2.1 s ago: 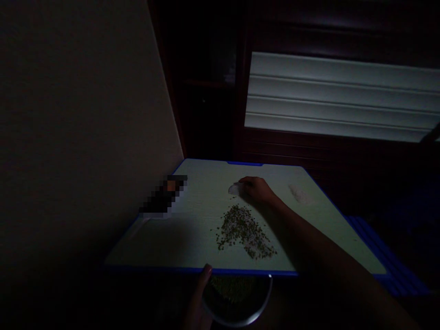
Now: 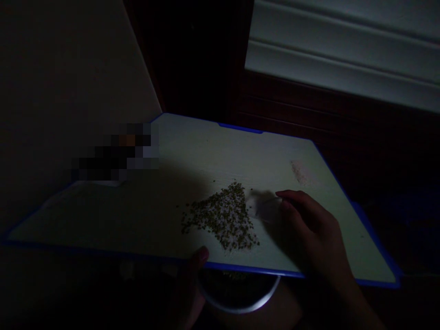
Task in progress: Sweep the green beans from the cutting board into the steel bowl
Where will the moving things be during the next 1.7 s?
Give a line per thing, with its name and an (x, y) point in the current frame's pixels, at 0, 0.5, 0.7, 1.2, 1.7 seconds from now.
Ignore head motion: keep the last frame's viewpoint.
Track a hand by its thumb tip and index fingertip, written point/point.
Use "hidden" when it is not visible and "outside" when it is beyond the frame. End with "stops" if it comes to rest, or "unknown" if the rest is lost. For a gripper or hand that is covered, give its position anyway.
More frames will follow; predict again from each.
small clear plastic scoop: (268, 209) (268, 196) (232, 196) (157, 202) (184, 229)
pile of green beans: (225, 216) (225, 216) (225, 216) (220, 225) (230, 229)
steel bowl: (239, 285) (230, 281) (216, 284) (204, 289) (207, 295)
left hand: (204, 244)/(196, 234) (201, 247)/(183, 228) (186, 245)/(176, 228) (166, 245)/(164, 248) (174, 247)/(175, 253)
right hand: (283, 204)/(276, 198) (281, 202)/(282, 184) (253, 199)/(247, 193) (176, 191)/(160, 197) (197, 209)/(187, 224)

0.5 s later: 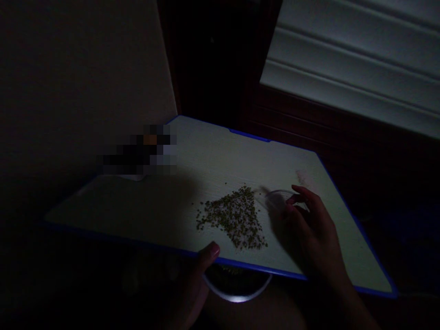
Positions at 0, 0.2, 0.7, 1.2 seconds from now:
small clear plastic scoop: (277, 201) (246, 197) (178, 198) (203, 224)
pile of green beans: (235, 216) (235, 216) (228, 225) (238, 230)
steel bowl: (237, 278) (225, 280) (213, 283) (218, 288)
left hand: (212, 243)/(193, 224) (199, 240)/(187, 224) (180, 239)/(177, 242) (188, 241)/(188, 247)
right hand: (289, 206)/(291, 191) (267, 201)/(261, 195) (195, 189)/(180, 193) (215, 207)/(206, 219)

